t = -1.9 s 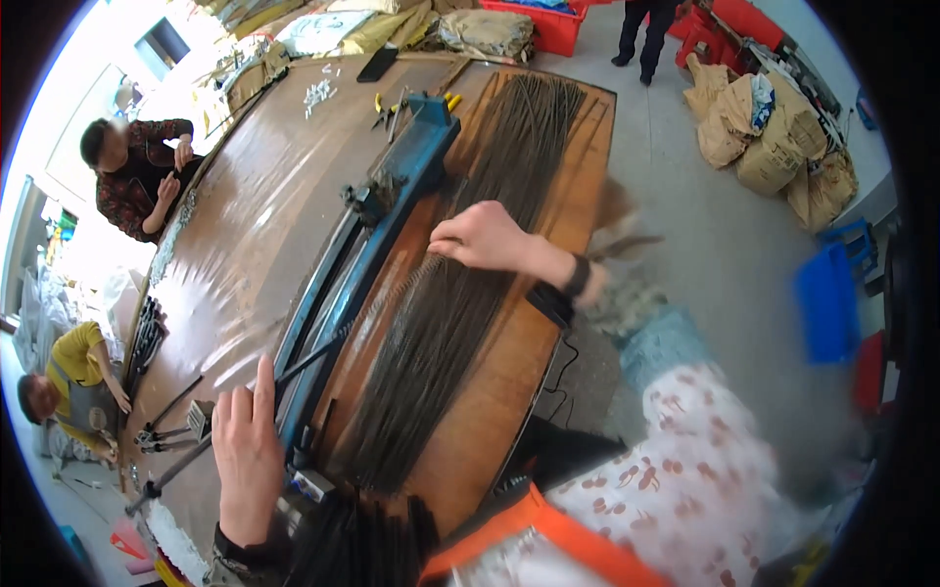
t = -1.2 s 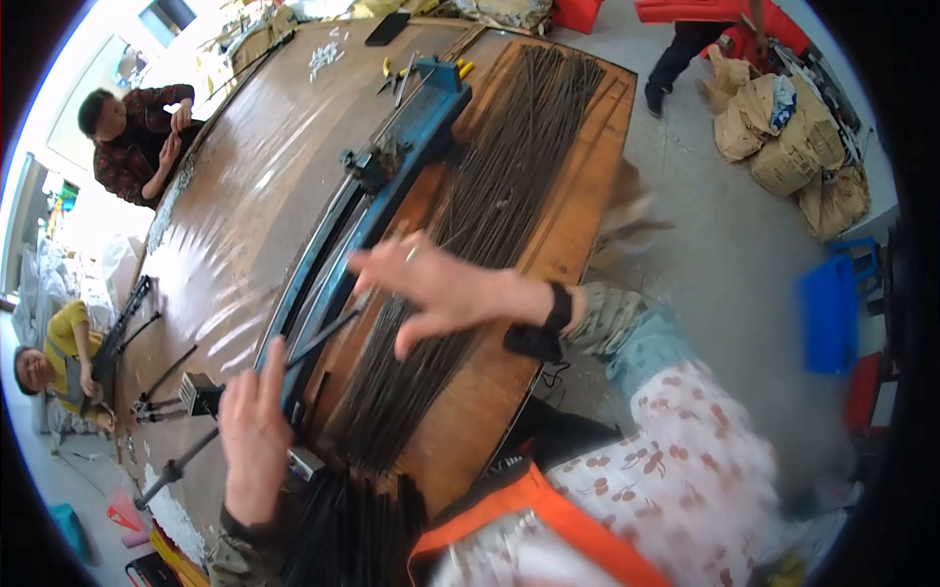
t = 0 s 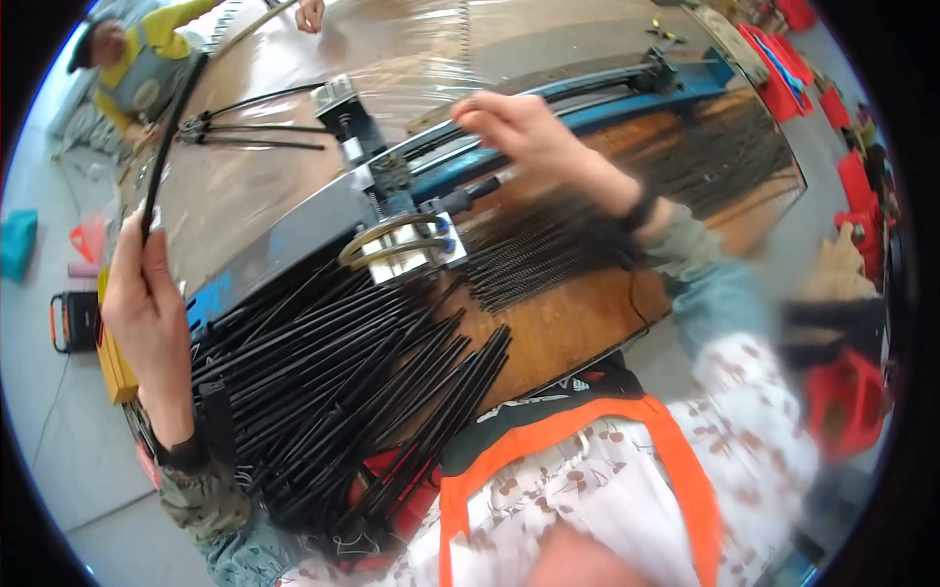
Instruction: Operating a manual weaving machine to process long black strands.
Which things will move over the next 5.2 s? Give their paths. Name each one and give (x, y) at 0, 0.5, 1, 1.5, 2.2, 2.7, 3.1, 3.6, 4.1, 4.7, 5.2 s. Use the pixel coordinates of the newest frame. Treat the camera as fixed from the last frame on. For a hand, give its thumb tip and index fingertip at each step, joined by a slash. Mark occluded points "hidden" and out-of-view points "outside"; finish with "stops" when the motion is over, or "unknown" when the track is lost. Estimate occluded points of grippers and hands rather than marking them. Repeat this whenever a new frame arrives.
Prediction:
black tube with runner: (144, 249) (158, 325) (235, 235) (238, 252) (264, 238) (288, 208) (242, 193) hidden hidden hidden hidden
black tube with runner: hidden hidden hidden hidden hidden hidden hidden hidden (372, 413) (389, 321) (423, 155)
long coil spring: (464, 22) (319, 40) (487, 101) (485, 108) (434, 138) hidden hidden hidden hidden hidden hidden
long coil spring: hidden hidden hidden hidden hidden hidden hidden hidden hidden (618, 236) (657, 162)
left hand: (148, 238)/(143, 218) (163, 320)/(152, 306) (300, 201)/(292, 199) (338, 183)/(329, 191) (323, 194)/(312, 204) (311, 187)/(305, 192) (259, 217)/(256, 207) (426, 321)/(421, 317) (455, 324)/(450, 311) (415, 330)/(434, 292) (435, 168)/(461, 142)
right hand: (468, 125)/(458, 118) (323, 185)/(327, 176) (618, 65)/(615, 62) (614, 71)/(614, 67) (540, 178)/(531, 155) (487, 194)/(480, 175) (548, 286)/(547, 278) (485, 280)/(487, 271) (519, 245)/(511, 243) (545, 258)/(545, 239) (601, 163)/(600, 120)

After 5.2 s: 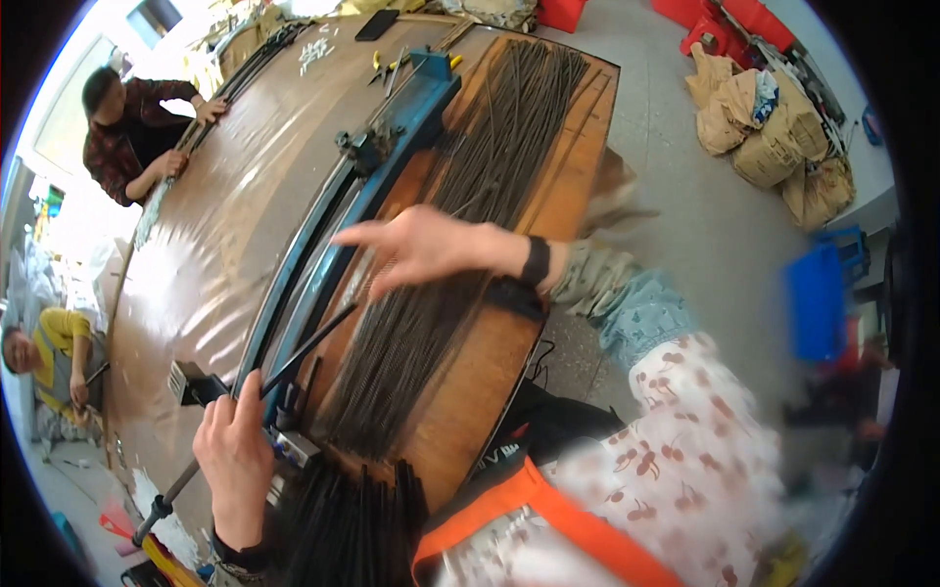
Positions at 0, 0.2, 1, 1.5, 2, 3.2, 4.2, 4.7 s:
black tube with runner: (238, 411) (256, 370) (251, 371) (219, 436) (157, 538) (215, 488) (215, 495) (217, 484)
long coil spring: (419, 235) (445, 209) (421, 218) (366, 280) (174, 301) (267, 302) (271, 299) (267, 335)
left hand: (253, 410)/(252, 382) (276, 359)/(277, 336) (269, 361)/(273, 331) (226, 429)/(221, 396) (153, 526)/(141, 515) (228, 436)/(226, 443) (231, 434)/(230, 444) (225, 439)/(225, 449)
right hand: (367, 289)/(341, 251) (383, 253)/(362, 221) (384, 274)/(352, 212) (328, 298)/(300, 275) (225, 373)/(222, 370) (346, 172)/(344, 170) (347, 171)/(345, 168) (338, 338)/(318, 329)

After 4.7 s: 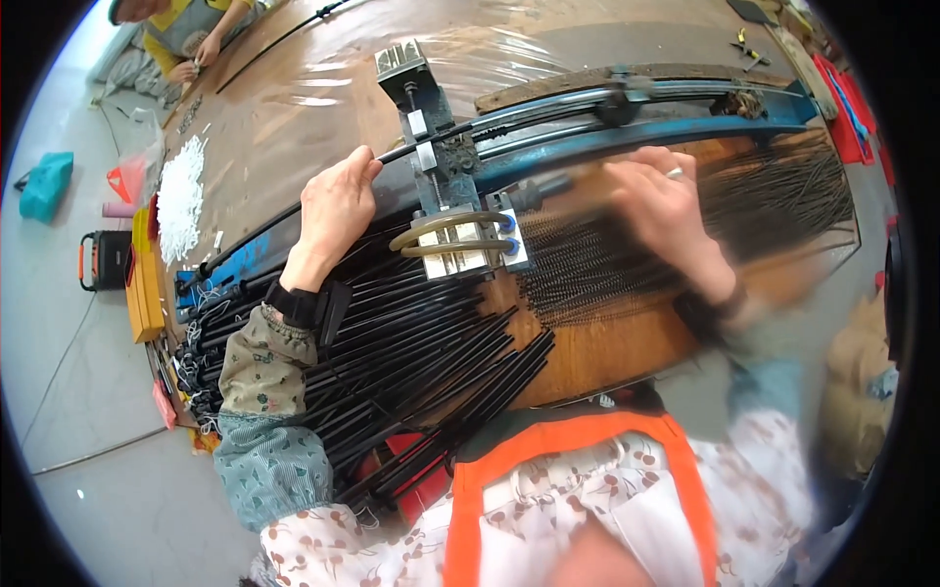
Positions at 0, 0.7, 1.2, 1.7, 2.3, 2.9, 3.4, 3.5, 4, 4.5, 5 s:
black tube with runner: (316, 201) (343, 151) hidden hidden hidden hidden hidden hidden hidden (332, 136) hidden
black tube with runner: hidden hidden hidden (396, 412) (414, 390) (440, 371) (565, 135) (572, 122) (509, 118) (190, 152) (181, 299)
long coil spring: hidden hidden hidden hidden hidden hidden (746, 192) (747, 171) (733, 189) outside outside
left hand: (376, 164)/(363, 173) (382, 140)/(382, 136) (383, 286)/(373, 284) (457, 371)/(457, 365) (481, 368)/(475, 360) (530, 337)/(534, 328) (574, 146)/(590, 130) (585, 141)/(604, 126) (507, 142)/(550, 114) (202, 142)/(201, 127) (184, 296)/(177, 283)
right hand: (620, 191)/(615, 166) (583, 229)/(578, 201) (580, 304)/(562, 289) (560, 291)/(553, 278) (582, 301)/(571, 286) (613, 295)/(602, 251) (717, 173)/(734, 140) (725, 159)/(739, 136) (687, 177)/(699, 144) (627, 129)/(623, 117) (386, 155)/(389, 147)

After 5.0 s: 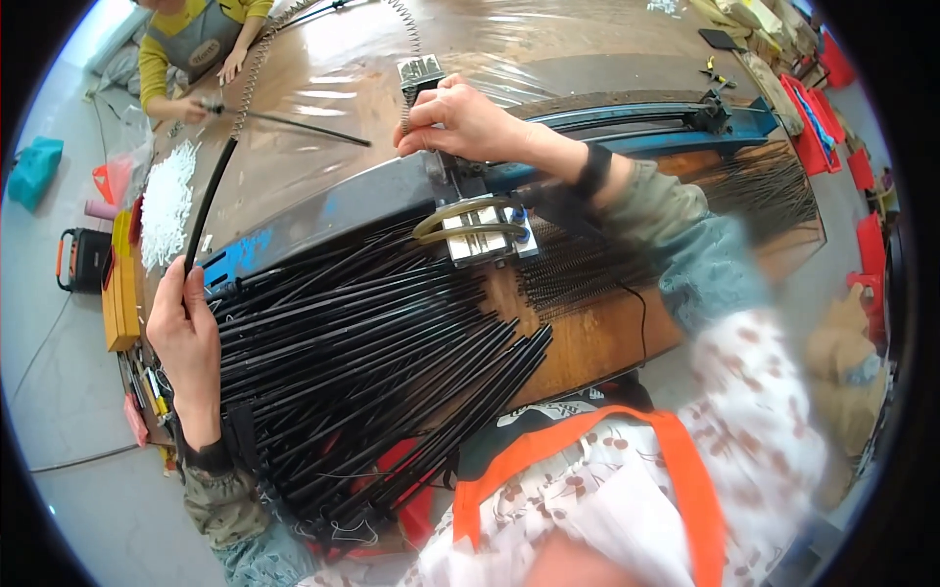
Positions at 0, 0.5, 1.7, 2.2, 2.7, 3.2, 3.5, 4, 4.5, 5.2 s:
black tube with runner: (186, 271) (243, 243) (311, 209) (333, 197) (296, 118) stops
black tube with runner: hidden hidden hidden hidden hidden (348, 288) (397, 297) (430, 290) (552, 125) (489, 139)
long coil spring: (394, 6) (506, 113) (537, 127) hidden hidden hidden hidden hidden hidden hidden
long coil spring: hidden hidden hidden hidden hidden hidden (645, 242) (655, 244) (704, 181) (693, 180)
left hand: (190, 270)/(183, 256) (282, 215)/(279, 203) (399, 167)/(390, 173) (401, 164)/(391, 169) (341, 197)/(336, 187) (415, 284)/(406, 273) (457, 298)/(459, 276) (478, 290)/(478, 274) (565, 141)/(601, 120) (505, 156)/(536, 132)
right hand: (405, 154)/(406, 148) (639, 102)/(637, 99) (618, 183)/(613, 166) (563, 206)/(556, 189) (564, 281)/(571, 266) (554, 277)/(544, 265) (534, 282)/(536, 271) (548, 289)/(547, 255) (683, 171)/(695, 144) (658, 177)/(668, 166)

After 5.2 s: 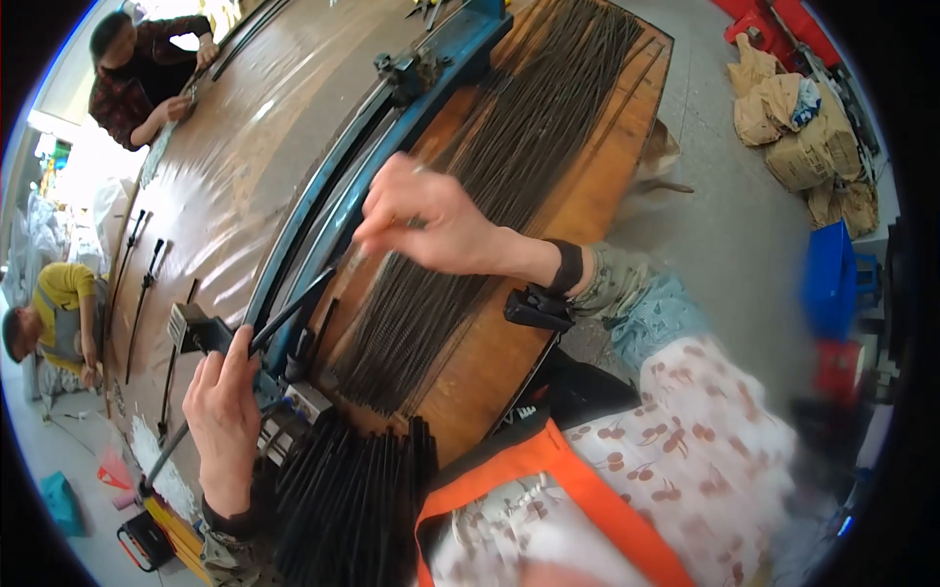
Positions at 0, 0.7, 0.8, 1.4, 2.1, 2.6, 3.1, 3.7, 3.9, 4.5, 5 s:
black tube with runner: (220, 376) (122, 470) (130, 477) (198, 515) (219, 430) (221, 426) (225, 426) (177, 421) (176, 415) (172, 397) (170, 381)
black tube with runner: hidden hidden hidden hidden hidden hidden hidden hidden hidden (402, 537) (358, 520)
long coil spring: (404, 198) (138, 249) (169, 238) (183, 366) (284, 239) (258, 279) hidden hidden hidden hidden hidden
left hand: (246, 363)/(243, 328) (122, 475)/(117, 468) (129, 479)/(119, 471) (190, 512)/(180, 506) (229, 382)/(231, 390) (234, 375)/(231, 380) (232, 383)/(231, 394) (202, 424)/(197, 418) (378, 482)/(366, 486) (408, 481)/(397, 473) (385, 495)/(387, 489)
right hand: (363, 244)/(359, 225) (312, 242)/(304, 230) (253, 307)/(248, 297) (236, 295)/(237, 292) (376, 103)/(374, 96) (344, 169)/(319, 170) (347, 311)/(320, 311) (448, 387)/(431, 390) (436, 386)/(415, 394) (412, 408)/(410, 400) (440, 415)/(405, 425)

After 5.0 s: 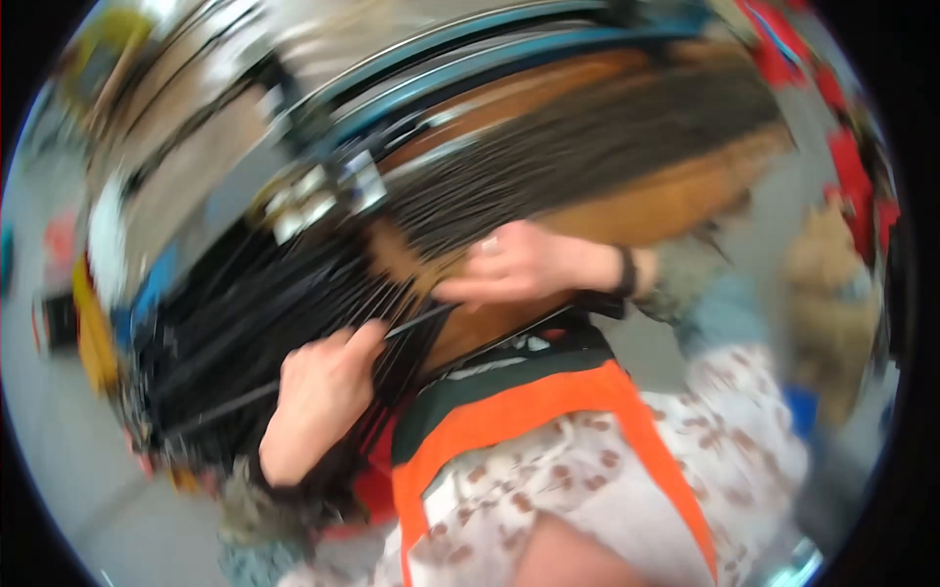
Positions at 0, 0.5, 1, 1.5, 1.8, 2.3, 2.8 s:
black tube with runner: (316, 370) (290, 216) (392, 77) (269, 101) (220, 162) (77, 206) (115, 310)
long coil spring: (587, 235) (564, 147) (631, 114) (553, 69) (547, 79) outside (199, 1)
left hand: (365, 353)/(370, 348) (307, 226)/(329, 189) (411, 83)/(444, 55) (274, 110)/(310, 63) (251, 166)/(279, 115) (83, 200)/(78, 193) (116, 305)/(110, 298)
right hand: (471, 296)/(438, 283) (501, 190)/(496, 120) (598, 77)/(607, 43) (557, 89)/(550, 68) (498, 116)/(500, 70) (439, 63)/(436, 56) (235, 126)/(236, 117)

